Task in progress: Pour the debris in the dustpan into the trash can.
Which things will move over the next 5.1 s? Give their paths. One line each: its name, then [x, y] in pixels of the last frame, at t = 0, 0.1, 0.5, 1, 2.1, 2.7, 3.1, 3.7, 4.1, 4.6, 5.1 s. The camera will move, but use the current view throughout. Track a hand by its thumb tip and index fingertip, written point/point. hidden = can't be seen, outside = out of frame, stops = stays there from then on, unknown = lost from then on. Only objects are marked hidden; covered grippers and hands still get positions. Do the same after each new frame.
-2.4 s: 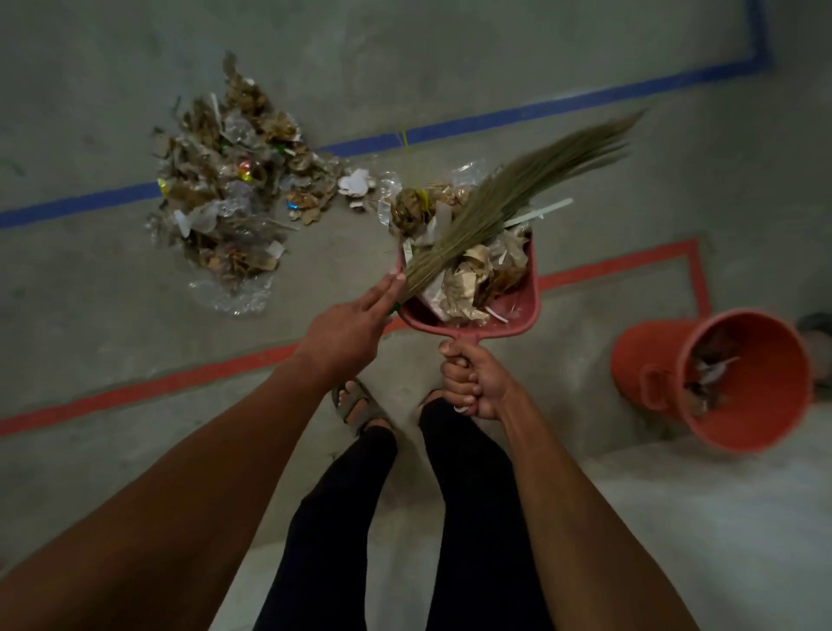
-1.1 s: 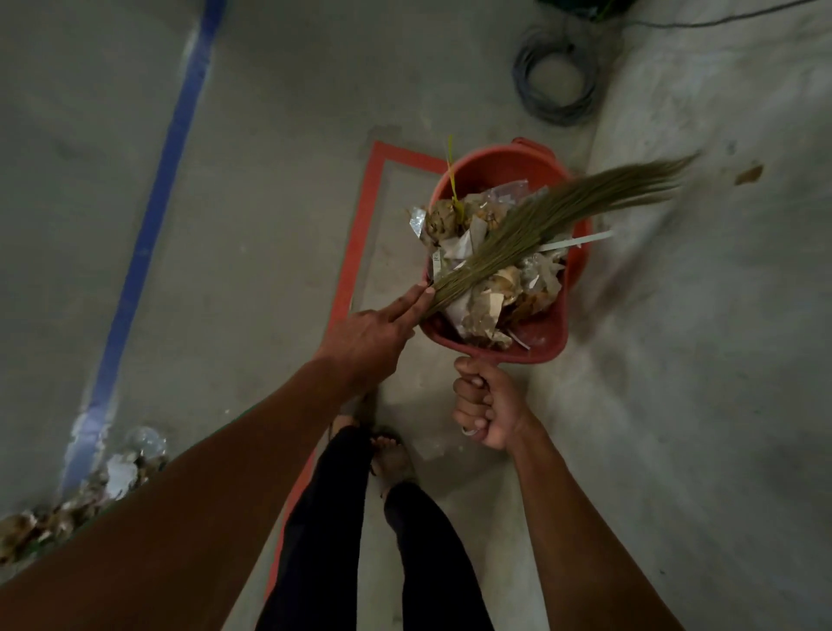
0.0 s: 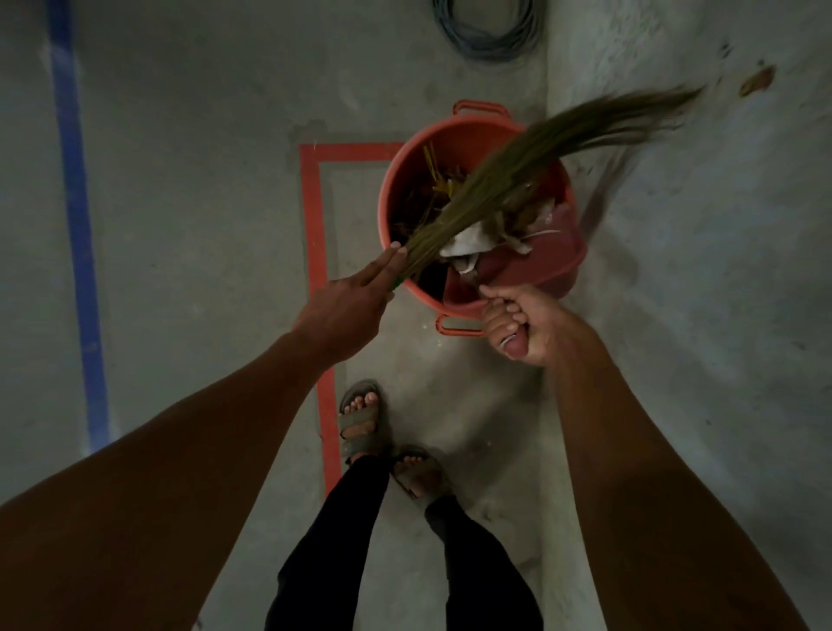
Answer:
grass broom with green handle: [435, 237] [433, 237] [417, 241] [394, 249] [327, 256] [338, 259] [329, 260] [338, 272] [336, 296] [309, 353] [305, 474]
pinkish-red plastic dustpan: [523, 254] [531, 248] [562, 237] [579, 192] [464, 231] [481, 253] [494, 259] [486, 267] [484, 242] [468, 314] [325, 474]
left hand: [391, 295]/[405, 246] [389, 296]/[402, 247] [385, 315]/[386, 263] [377, 325]/[367, 276] [334, 318]/[309, 281] [337, 318]/[319, 282] [339, 311]/[313, 279] [345, 328]/[322, 295] [346, 349]/[324, 317] [325, 405]/[298, 375] [317, 516]/[304, 490]
right hand: [480, 293]/[505, 302] [485, 299]/[511, 308] [521, 325]/[527, 331] [515, 268]/[539, 269] [438, 255]/[463, 262] [461, 263]/[486, 267] [479, 273]/[504, 278] [465, 274]/[489, 281] [446, 239]/[477, 238] [434, 326]/[456, 346] [304, 490]/[323, 509]

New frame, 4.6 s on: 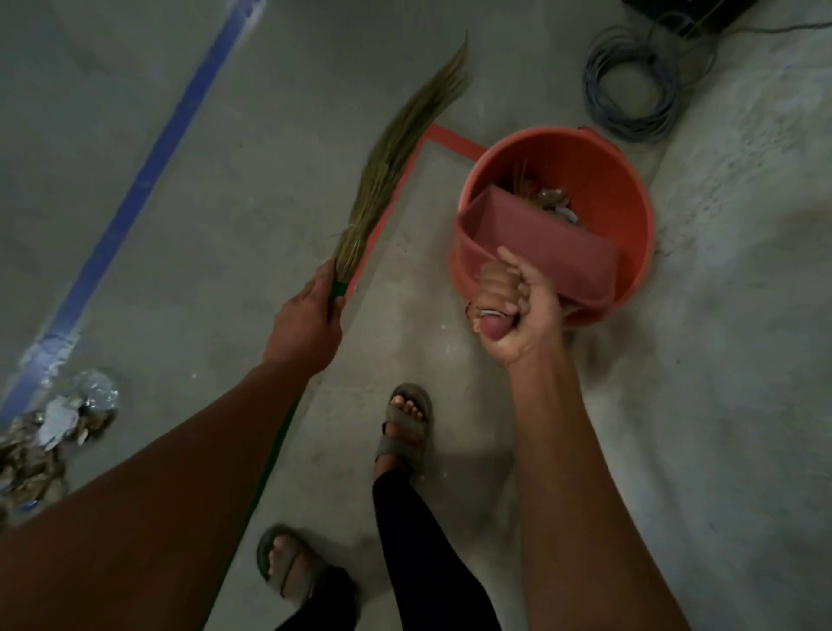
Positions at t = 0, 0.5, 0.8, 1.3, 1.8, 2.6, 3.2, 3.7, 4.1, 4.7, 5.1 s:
grass broom with green handle: [354, 241] [272, 374] [134, 466] [95, 470] [50, 476] outside outside outside outside outside outside
pinkish-red plastic dustpan: [537, 254] [314, 339] [232, 418] [46, 470] outside outside outside outside outside outside outside
pile of paper and plastic scraps: [39, 449] [39, 449] [39, 449] [39, 449] [39, 449] outside outside outside outside outside outside
left hand: [339, 298]/[331, 258] [259, 423]/[260, 393] [163, 514]/[146, 486] [122, 521]/[106, 490] [91, 510]/[68, 497] [32, 573]/outside [19, 626]/outside outside outside outside outside
right hand: [493, 258]/[510, 279] [279, 355]/[289, 378] [211, 440]/[215, 461] [52, 527]/[64, 539] [31, 534]/[36, 541] outside outside outside outside outside outside

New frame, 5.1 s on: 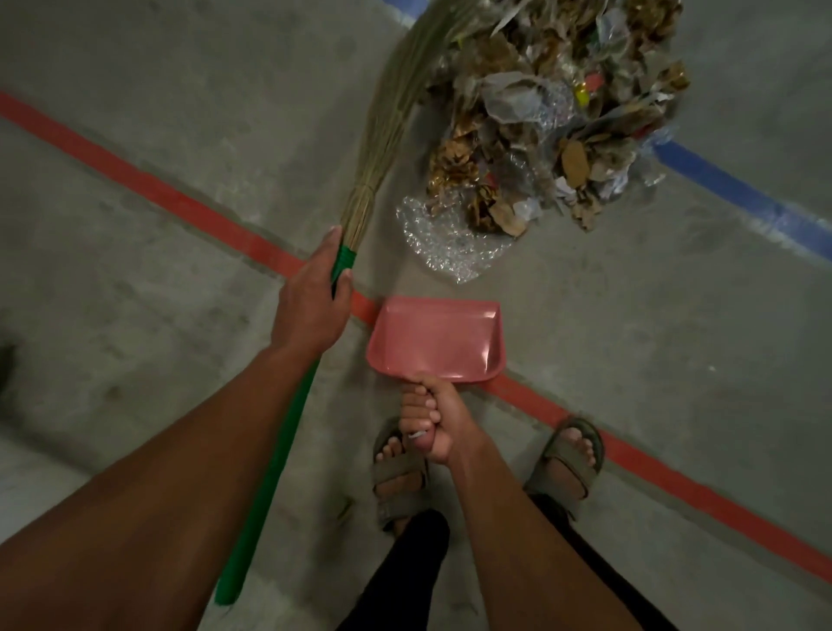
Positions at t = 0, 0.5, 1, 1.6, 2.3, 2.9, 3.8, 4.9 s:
grass broom with green handle: [359, 208] [390, 182] [474, 118] [506, 118] [484, 170] [498, 171] [546, 193] hidden
pinkish-red plastic dustpan: [438, 340] [450, 264] [494, 205] [511, 213] [510, 218] [523, 226] [598, 236] hidden
pile of paper and plastic scraps: [546, 104] [541, 97] [558, 86] [552, 88] [535, 116] [541, 117] [560, 79] [560, 79]
left hand: [345, 271]/[332, 225] [371, 246]/[364, 199] [451, 173]/[449, 131] [468, 172]/[473, 132] [428, 208]/[450, 173] [445, 191]/[469, 167] [455, 233]/[501, 182] unknown
right hand: [402, 381]/[421, 395] [423, 287]/[433, 311] [448, 234]/[464, 253] [472, 264]/[493, 279] [468, 266]/[494, 280] [486, 274]/[510, 290] [525, 306]/[538, 318] unknown

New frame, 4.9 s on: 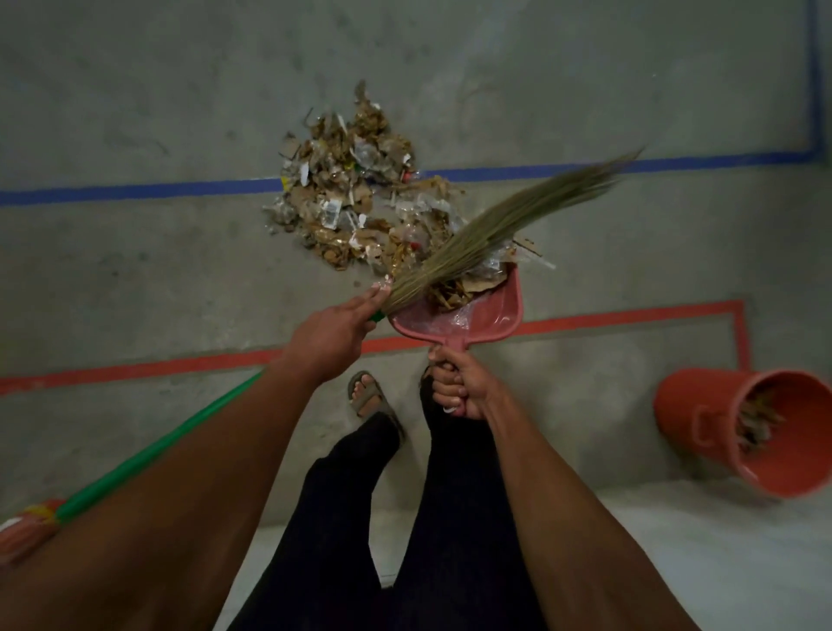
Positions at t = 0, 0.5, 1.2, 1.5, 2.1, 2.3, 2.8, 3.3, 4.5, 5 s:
grass broom with green handle: [416, 280] [579, 276] [802, 326] outside outside outside outside outside [818, 345] [795, 337]
pinkish-red plastic dustpan: [458, 299] [607, 305] [791, 372] outside outside outside outside outside [804, 434] [826, 446]
left hand: [372, 322]/[390, 284] [528, 297]/[558, 270] [753, 308]/[791, 311] [813, 333]/outside [830, 385]/outside [831, 396]/outside [831, 392]/outside outside [800, 342]/[805, 335] [778, 334]/[782, 326]
right hand: [427, 359]/[455, 366] [557, 348]/[580, 362] [726, 372]/[737, 393] [786, 385]/[789, 405] [813, 431]/[816, 447] [814, 440]/[825, 457] [812, 440]/[823, 456] [811, 463]/[821, 470] [789, 419]/[799, 437] [809, 433]/[822, 447]

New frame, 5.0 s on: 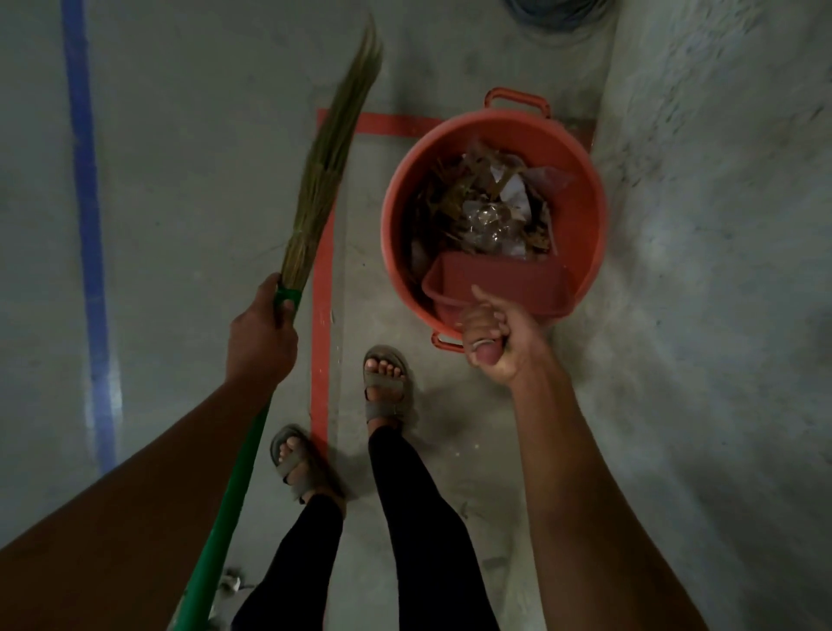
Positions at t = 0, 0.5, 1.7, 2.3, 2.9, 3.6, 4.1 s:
grass broom with green handle: [302, 247] [326, 236] [339, 248] [350, 258] [284, 337] [191, 515] [207, 570]
pinkish-red plastic dustpan: [498, 284] [489, 269] [482, 247] [484, 266] [473, 345] [214, 512] [162, 557]
left hand: [284, 300]/[277, 271] [311, 289]/[303, 260] [322, 293]/[318, 264] [334, 306]/[330, 276] [281, 387]/[267, 357] [226, 558]/[194, 528] [245, 592]/[230, 576]
right hand: [472, 293]/[493, 311] [458, 259]/[482, 272] [459, 238]/[479, 256] [464, 256]/[486, 271] [435, 331]/[464, 365] [208, 535]/[221, 556] [193, 581]/[201, 588]

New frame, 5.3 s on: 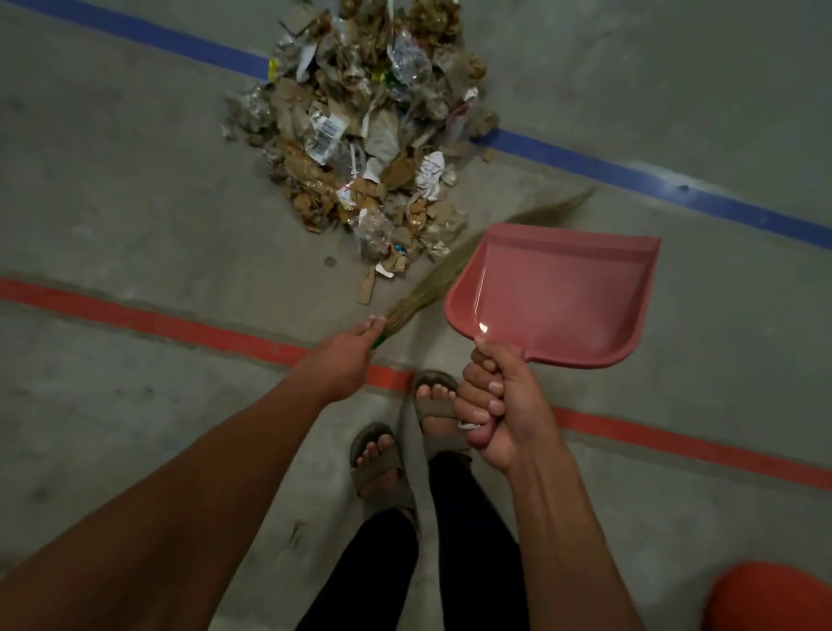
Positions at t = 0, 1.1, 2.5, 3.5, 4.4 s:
grass broom with green handle: [410, 306] [303, 289] [214, 186] [232, 160] [258, 173]
pinkish-red plastic dustpan: [556, 294] [470, 236] [367, 251] [328, 234] [319, 203]
pile of paper and plastic scraps: [364, 124] [350, 123] [352, 83] [344, 112] [340, 103]
left hand: [368, 348]/[382, 312] [267, 344]/[274, 307] [214, 247]/[193, 207] [226, 206]/[214, 177] [245, 223]/[238, 192]
right hand: [473, 342]/[493, 365] [418, 307]/[436, 313] [335, 307]/[359, 306] [313, 277]/[326, 288] [300, 248]/[317, 253]

